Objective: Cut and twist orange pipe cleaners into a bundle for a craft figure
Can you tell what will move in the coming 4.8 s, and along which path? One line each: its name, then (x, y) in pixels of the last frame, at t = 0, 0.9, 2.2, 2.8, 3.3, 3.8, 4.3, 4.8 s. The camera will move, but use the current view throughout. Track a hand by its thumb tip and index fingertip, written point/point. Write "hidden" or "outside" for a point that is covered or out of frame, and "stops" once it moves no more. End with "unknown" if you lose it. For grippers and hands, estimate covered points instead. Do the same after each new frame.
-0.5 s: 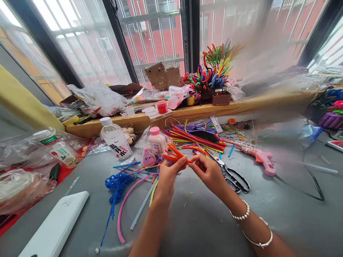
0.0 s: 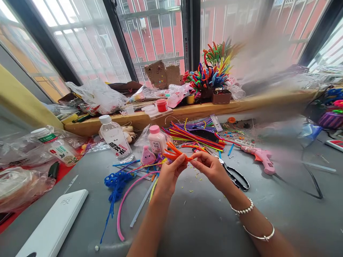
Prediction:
bundle of orange pipe cleaners: (180, 156) (180, 155) (187, 158) (185, 159) (183, 159) (190, 159) (187, 160) (184, 160)
left hand: (184, 156)/(184, 156) (184, 155)/(184, 156) (192, 162)/(191, 165) (191, 160)/(189, 163) (189, 158)/(186, 161) (190, 166)/(192, 154) (191, 162)/(190, 162) (191, 160)/(189, 163)
right hand: (191, 162)/(189, 160) (193, 162)/(190, 161) (196, 166)/(193, 172) (192, 168)/(192, 170) (191, 165)/(190, 166) (197, 166)/(197, 174) (193, 168)/(196, 175) (193, 169)/(194, 174)

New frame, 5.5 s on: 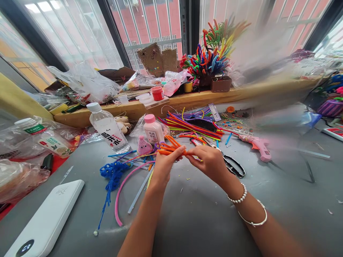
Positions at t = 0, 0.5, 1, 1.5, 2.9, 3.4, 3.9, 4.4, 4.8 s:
bundle of orange pipe cleaners: (178, 149) (188, 147) (183, 154) (177, 148) (179, 148) (181, 150) (179, 149) (177, 147) (175, 151)
left hand: (185, 147)/(183, 150) (188, 157)/(190, 144) (191, 159)/(190, 156) (184, 148)/(184, 148) (184, 149)/(184, 150) (185, 151)/(185, 152) (185, 151)/(185, 153) (185, 148)/(184, 150) (180, 155)/(183, 154)
right hand: (188, 155)/(186, 156) (190, 156)/(189, 161) (190, 161)/(191, 165) (185, 157)/(185, 158) (189, 150)/(183, 165) (190, 156)/(190, 164) (188, 158)/(189, 161) (186, 156)/(187, 158) (188, 158)/(184, 169)

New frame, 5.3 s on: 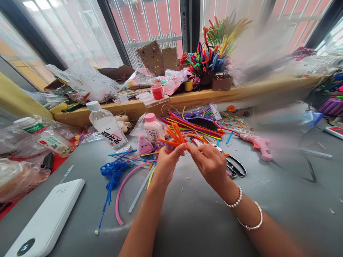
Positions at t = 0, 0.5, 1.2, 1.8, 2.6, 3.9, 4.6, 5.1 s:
bundle of orange pipe cleaners: (180, 143) (176, 144) (178, 147) (179, 146) (176, 144) (178, 144) (177, 143) (191, 144)
left hand: (185, 144)/(185, 138) (181, 145)/(182, 142) (183, 150)/(184, 151) (183, 147)/(183, 149) (182, 144)/(181, 143) (184, 144)/(183, 143) (180, 142)/(181, 143) (193, 148)/(195, 155)
right hand: (193, 151)/(187, 145) (190, 149)/(184, 157) (191, 154)/(189, 163) (191, 155)/(186, 162) (187, 153)/(181, 156) (187, 155)/(184, 156) (185, 153)/(182, 162) (195, 143)/(194, 147)

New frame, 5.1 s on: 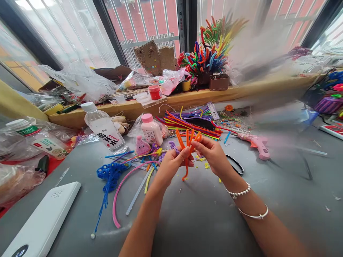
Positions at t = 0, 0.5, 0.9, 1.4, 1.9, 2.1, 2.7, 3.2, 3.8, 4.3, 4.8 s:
bundle of orange pipe cleaners: (189, 145) (190, 145) (189, 146) (190, 147) (194, 146) (198, 143) (201, 142) stops
left hand: (191, 149)/(193, 156) (195, 156)/(195, 164) (192, 156)/(193, 161) (193, 159)/(193, 165) (195, 159)/(194, 166) (195, 160)/(194, 155) (193, 156)/(194, 153) (191, 154)/(192, 154) (191, 151)/(193, 157) stops
right hand: (193, 143)/(192, 147) (196, 142)/(196, 145) (199, 141)/(198, 139) (201, 141)/(201, 142) (192, 147)/(190, 154) (195, 142)/(193, 147) (192, 145)/(193, 153) (191, 145)/(193, 153) (192, 145)/(190, 150) stops

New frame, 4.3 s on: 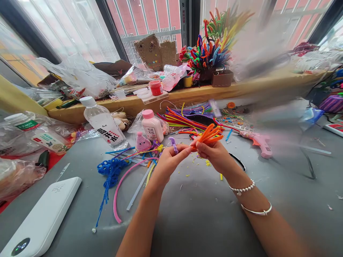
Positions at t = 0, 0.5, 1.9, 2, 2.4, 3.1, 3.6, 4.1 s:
right hand: (196, 143)/(192, 146) (196, 142)/(191, 145) (194, 144)/(198, 152) (195, 143)/(199, 153) (193, 143)/(200, 153) (195, 141)/(200, 152) stops

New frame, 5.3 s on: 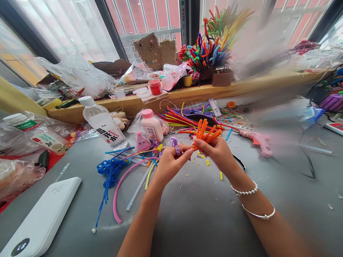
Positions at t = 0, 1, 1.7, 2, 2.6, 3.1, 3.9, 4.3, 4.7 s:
bundle of orange pipe cleaners: (202, 137) (202, 137) (201, 139) (199, 141) (196, 142) (195, 141) (187, 137) (192, 140) (192, 141)
left hand: (194, 152)/(194, 160) (192, 152)/(194, 155) (194, 149)/(195, 155) (191, 148)/(192, 154) (188, 147)/(188, 151) (191, 147)/(191, 149) (185, 143)/(185, 141) (192, 148)/(192, 151) (193, 149)/(193, 151)
right hand: (195, 140)/(198, 151) (195, 140)/(197, 150) (195, 141)/(194, 144) (198, 138)/(198, 143) (197, 138)/(195, 139) (200, 137)/(200, 138) (199, 137)/(201, 139) (201, 138)/(202, 132) (198, 139)/(197, 139)

